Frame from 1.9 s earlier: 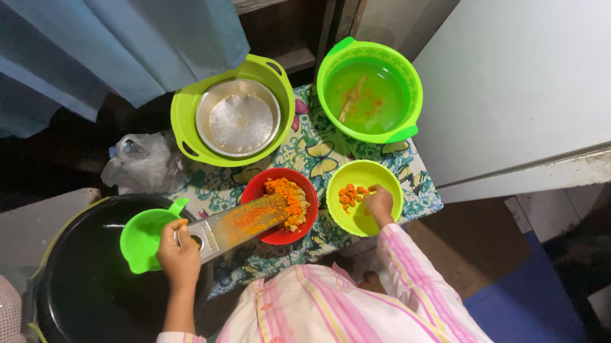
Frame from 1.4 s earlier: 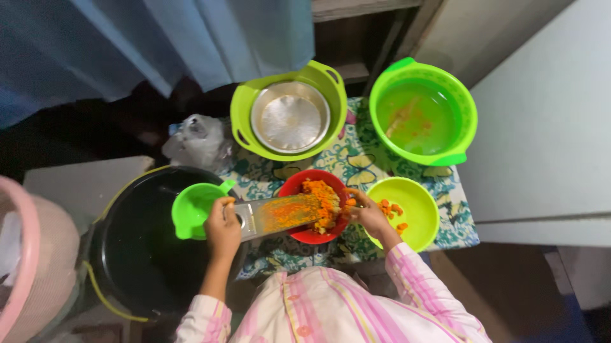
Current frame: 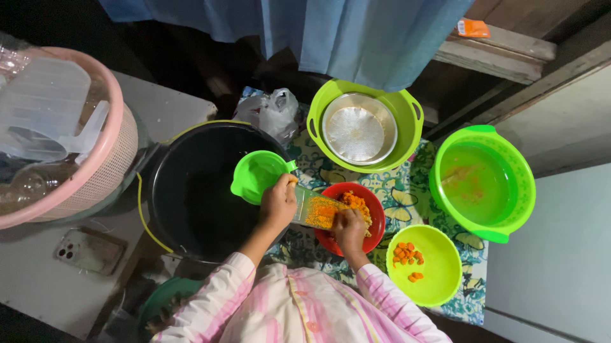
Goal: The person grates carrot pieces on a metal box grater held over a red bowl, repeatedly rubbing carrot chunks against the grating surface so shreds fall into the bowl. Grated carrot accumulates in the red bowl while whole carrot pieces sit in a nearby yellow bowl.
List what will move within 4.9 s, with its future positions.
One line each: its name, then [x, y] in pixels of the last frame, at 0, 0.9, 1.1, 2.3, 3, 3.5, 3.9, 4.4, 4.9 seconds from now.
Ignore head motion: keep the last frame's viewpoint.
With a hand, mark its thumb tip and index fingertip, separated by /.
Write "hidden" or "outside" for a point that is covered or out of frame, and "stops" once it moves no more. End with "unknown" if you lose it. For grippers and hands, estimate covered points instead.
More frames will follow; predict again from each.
small orange carrot piece: hidden hidden hidden [320, 220] [341, 220] [352, 227] [340, 223] [332, 223] [325, 222]
right hand: [334, 215]/[335, 211] [332, 215]/[331, 210] [338, 214]/[337, 210] [329, 220]/[327, 215] [336, 217]/[335, 213] [350, 220]/[353, 215] [335, 219]/[337, 213] [336, 221]/[334, 216] [329, 222]/[328, 217]

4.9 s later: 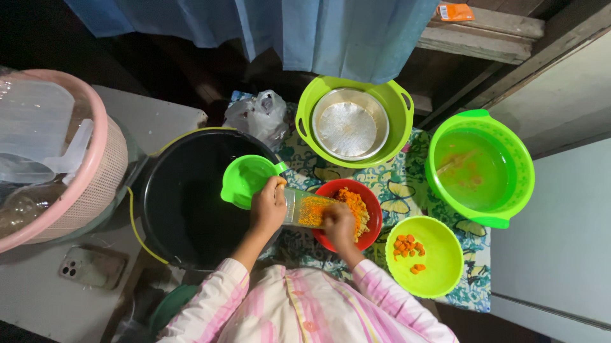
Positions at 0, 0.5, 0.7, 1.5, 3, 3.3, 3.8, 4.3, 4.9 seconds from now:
right hand: [327, 214]/[326, 209] [325, 214]/[322, 210] [330, 212]/[328, 208] [326, 212]/[323, 210] [328, 211]/[326, 208] [330, 210]/[327, 207] [331, 211]/[329, 206] [328, 209]/[326, 206] [314, 211]/[312, 206]

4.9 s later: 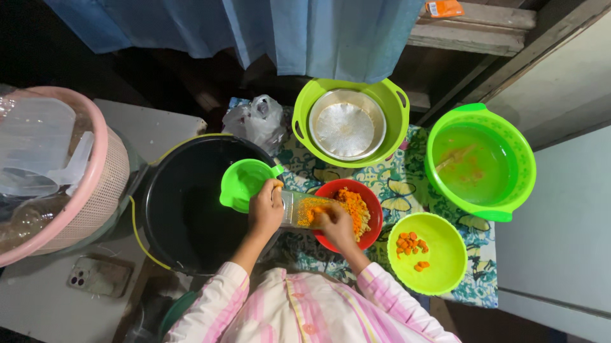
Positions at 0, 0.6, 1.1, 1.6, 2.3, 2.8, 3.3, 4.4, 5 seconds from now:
right hand: [319, 211]/[317, 206] [345, 205]/[348, 200] [331, 212]/[330, 208] [331, 209]/[329, 205] [326, 212]/[321, 207] [329, 209]/[327, 205] [333, 208]/[332, 203] [326, 207]/[323, 200] [324, 210]/[322, 205]

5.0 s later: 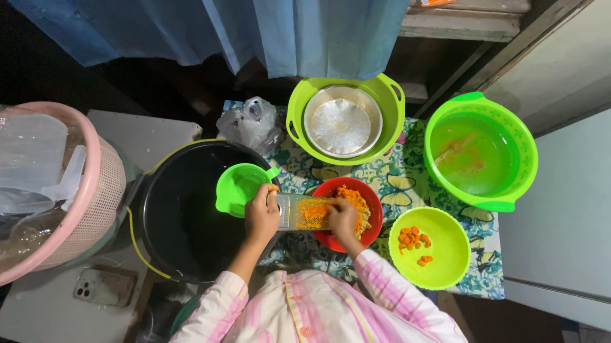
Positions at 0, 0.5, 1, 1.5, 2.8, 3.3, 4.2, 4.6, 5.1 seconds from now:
small orange carrot piece: [331, 207] [324, 211] [316, 216] [297, 215] hidden hidden hidden hidden hidden
right hand: [326, 207]/[325, 203] [323, 211]/[317, 206] [319, 213]/[316, 208] [298, 218]/[296, 213] [321, 226]/[314, 213] [325, 213]/[323, 208] [326, 211]/[324, 209] [328, 216]/[323, 208] [330, 217]/[326, 208]

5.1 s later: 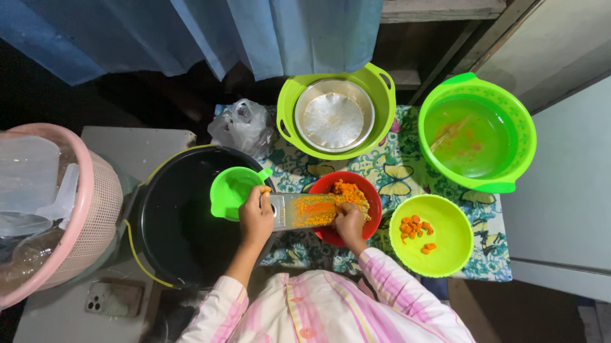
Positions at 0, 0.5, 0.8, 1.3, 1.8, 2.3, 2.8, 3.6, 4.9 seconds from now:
right hand: [334, 211]/[329, 203] [332, 210]/[327, 202] [326, 212]/[321, 205] [331, 210]/[328, 202] [332, 209]/[328, 207] [337, 205]/[335, 203] [314, 219]/[313, 215] [334, 210]/[333, 205] [331, 210]/[327, 208]

